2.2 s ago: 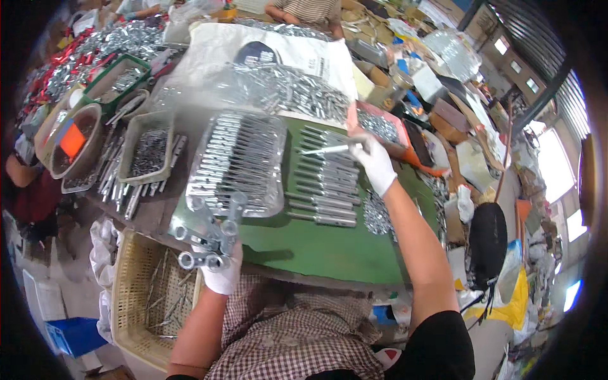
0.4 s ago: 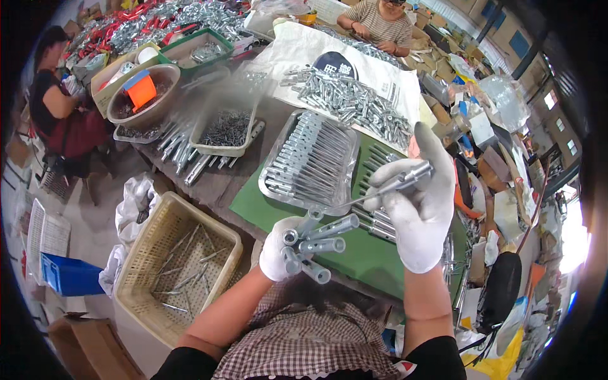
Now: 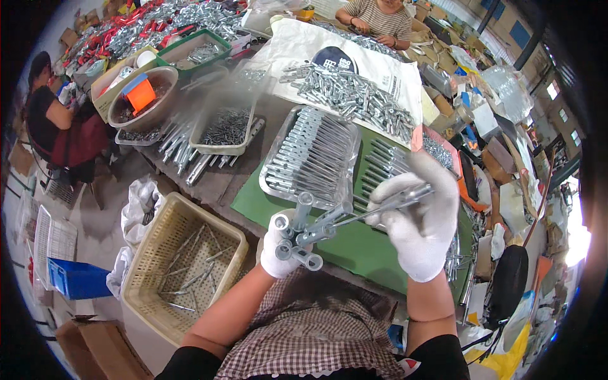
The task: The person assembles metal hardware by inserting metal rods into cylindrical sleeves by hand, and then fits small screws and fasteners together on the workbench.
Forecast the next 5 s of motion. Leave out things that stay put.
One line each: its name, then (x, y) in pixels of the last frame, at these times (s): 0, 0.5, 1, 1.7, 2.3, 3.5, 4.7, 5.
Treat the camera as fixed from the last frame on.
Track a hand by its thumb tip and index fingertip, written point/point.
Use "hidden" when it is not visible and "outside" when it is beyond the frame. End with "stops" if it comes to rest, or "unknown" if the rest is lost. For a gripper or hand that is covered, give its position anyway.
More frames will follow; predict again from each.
bunch of metal sleeves: (304, 236) (319, 244) (321, 245) (324, 237) (297, 216) (308, 216) (304, 211) (316, 215)
metal rod with thick end: (389, 205) (333, 223) (327, 224) (352, 217) (330, 193) (343, 195) (333, 191) (346, 192)
metal rod with thick end: hidden hidden hidden hidden hidden (320, 241) (317, 233) (338, 233)
left hand: (305, 228)/(302, 226) (323, 244)/(313, 216) (325, 249)/(317, 217) (320, 247)/(315, 222) (309, 227)/(296, 204) (311, 229)/(302, 209) (309, 225)/(295, 204) (312, 229)/(303, 203)
right hand: (376, 226)/(394, 159) (324, 235)/(305, 197) (325, 232)/(312, 207) (319, 166)/(314, 156) (296, 173)/(303, 166) (337, 248)/(323, 221) (323, 152)/(328, 141) (393, 188)/(398, 112)

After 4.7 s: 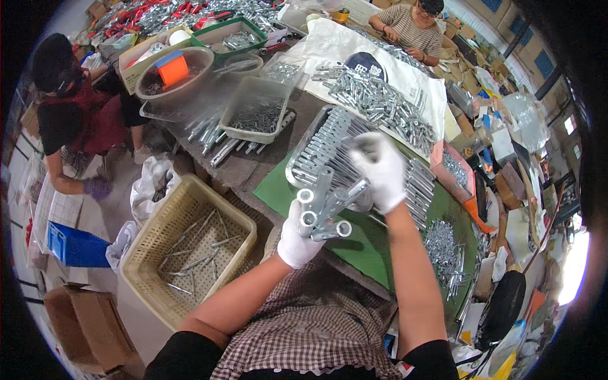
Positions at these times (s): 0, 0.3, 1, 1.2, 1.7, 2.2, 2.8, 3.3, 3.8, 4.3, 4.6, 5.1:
bunch of metal sleeves: (325, 207) (335, 212) (343, 216) (343, 216) (338, 214) (381, 236) (430, 267) (434, 262) (421, 187) (418, 190) (427, 186) hidden
metal rod with thick end: (355, 191) (368, 194) (374, 195) hidden hidden hidden hidden hidden hidden hidden hidden hidden
metal rod with thick end: (334, 230) (355, 232) (364, 235) hidden hidden hidden hidden hidden hidden hidden hidden hidden
metal rod with thick end: hidden (422, 183) (383, 215) (366, 220) (350, 220) hidden hidden hidden hidden hidden hidden hidden
left hand: (328, 222)/(317, 199) (330, 226)/(324, 199) (343, 232)/(325, 197) (345, 233)/(328, 198) (340, 229)/(324, 197) (366, 250)/(357, 215) (407, 282)/(415, 249) (424, 271)/(431, 239) (405, 195)/(423, 184) (414, 199)/(422, 180) (412, 209)/(432, 189) (302, 182)/(306, 175)
right hand: (353, 151)/(358, 141) (424, 191)/(437, 122) (370, 227)/(375, 197) (361, 225)/(362, 198) (375, 243)/(384, 209) (399, 257)/(410, 238) (426, 265)/(460, 238) (429, 261)/(440, 247) (428, 191)/(425, 184) (425, 191)/(426, 183) (435, 190)/(437, 181) (338, 185)/(338, 184)

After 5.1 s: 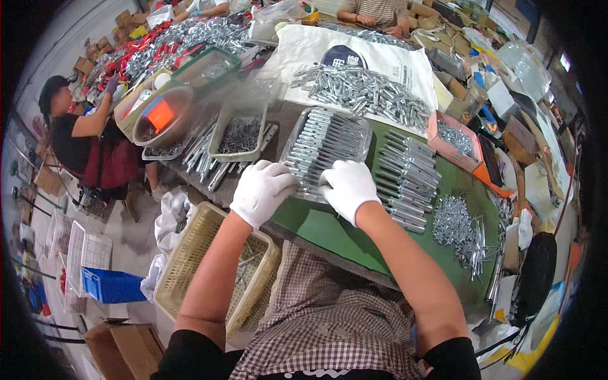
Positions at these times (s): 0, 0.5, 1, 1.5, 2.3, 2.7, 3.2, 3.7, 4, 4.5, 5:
metal rod with thick end: (304, 188) (309, 179) (409, 251) (411, 250) (412, 251) (415, 254) (429, 244) (419, 240) (415, 246) (427, 277) (418, 294)
single metal sleeve: hidden hidden hidden hidden hidden outside (394, 310) (325, 280) (348, 283) (377, 292) (391, 297)
left hand: (290, 190)/(292, 182) (295, 187)/(298, 175) (395, 245)/(400, 239) (403, 244)/(406, 238) (404, 251)/(411, 245) (406, 255)/(412, 245) (405, 329)/(420, 311) (334, 294)/(336, 287) (354, 294)/(354, 282) (376, 304)/(379, 287) (382, 308)/(387, 293)
right hand: (326, 185)/(327, 184) (324, 182)/(327, 182) (417, 269)/(423, 263) outside outside outside (385, 325)/(395, 317) (421, 245)/(424, 241) (415, 251)/(419, 240) (423, 282)/(430, 263) (417, 295)/(420, 285)

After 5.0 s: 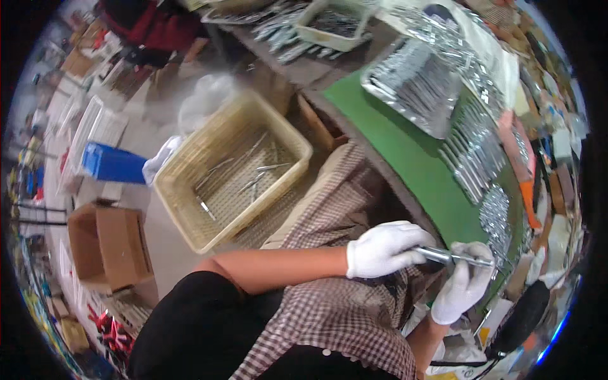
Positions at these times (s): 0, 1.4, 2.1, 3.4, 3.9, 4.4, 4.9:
metal rod with thick end: (465, 258) (469, 251) (487, 240) hidden hidden hidden hidden
single metal sleeve: (432, 254) (412, 228) (454, 234) (455, 150) stops
left hand: (421, 262)/(429, 247) (426, 238)/(432, 225) (462, 242)/(470, 225) (509, 158)/(514, 151) (513, 160)/(518, 156) (512, 201)/(513, 196) (496, 212)/(494, 208)
right hand: (459, 261)/(467, 251) (454, 248)/(465, 235) (478, 247)/(494, 225) (500, 188)/(499, 187) (499, 190)/(498, 189) (513, 208)/(514, 204) (497, 227)/(499, 225)

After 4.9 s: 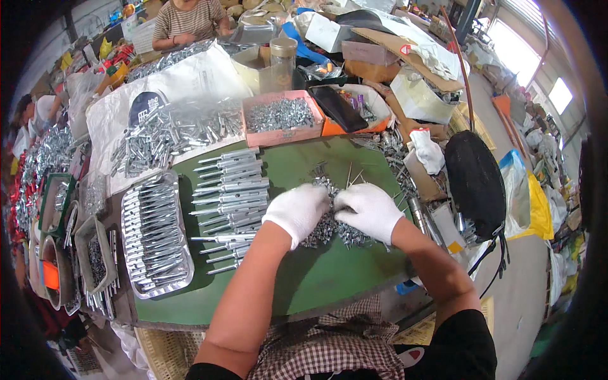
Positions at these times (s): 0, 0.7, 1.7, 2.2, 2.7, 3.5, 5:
left hand: (325, 205)/(321, 200) (255, 151)/(255, 143) (268, 155)/(270, 148) (303, 172)/(302, 163) (323, 189)/(321, 181) (318, 193)/(316, 182) (298, 188)/(296, 183)
right hand: (342, 211)/(343, 204) (330, 116)/(349, 108) (304, 182)/(306, 174) (315, 174)/(316, 167) (342, 175)/(330, 180) (327, 188)/(326, 184) (342, 188)/(339, 186)

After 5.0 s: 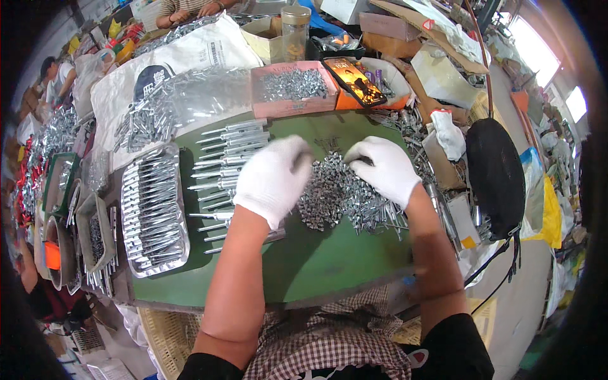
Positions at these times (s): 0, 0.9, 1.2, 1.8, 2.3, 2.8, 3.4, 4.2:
left hand: (307, 162)/(306, 157) (318, 152)/(312, 148) (328, 165)/(328, 152) (317, 175)/(312, 170) (300, 150)/(295, 147) (274, 127)/(271, 125) (301, 144)/(300, 136) (336, 219)/(331, 207)
right hand: (356, 165)/(353, 163) (333, 154)/(333, 140) (346, 156)/(345, 141) (352, 172)/(348, 163) (332, 183)/(335, 176) (321, 157)/(320, 152) (330, 161)/(331, 154) (353, 210)/(357, 205)

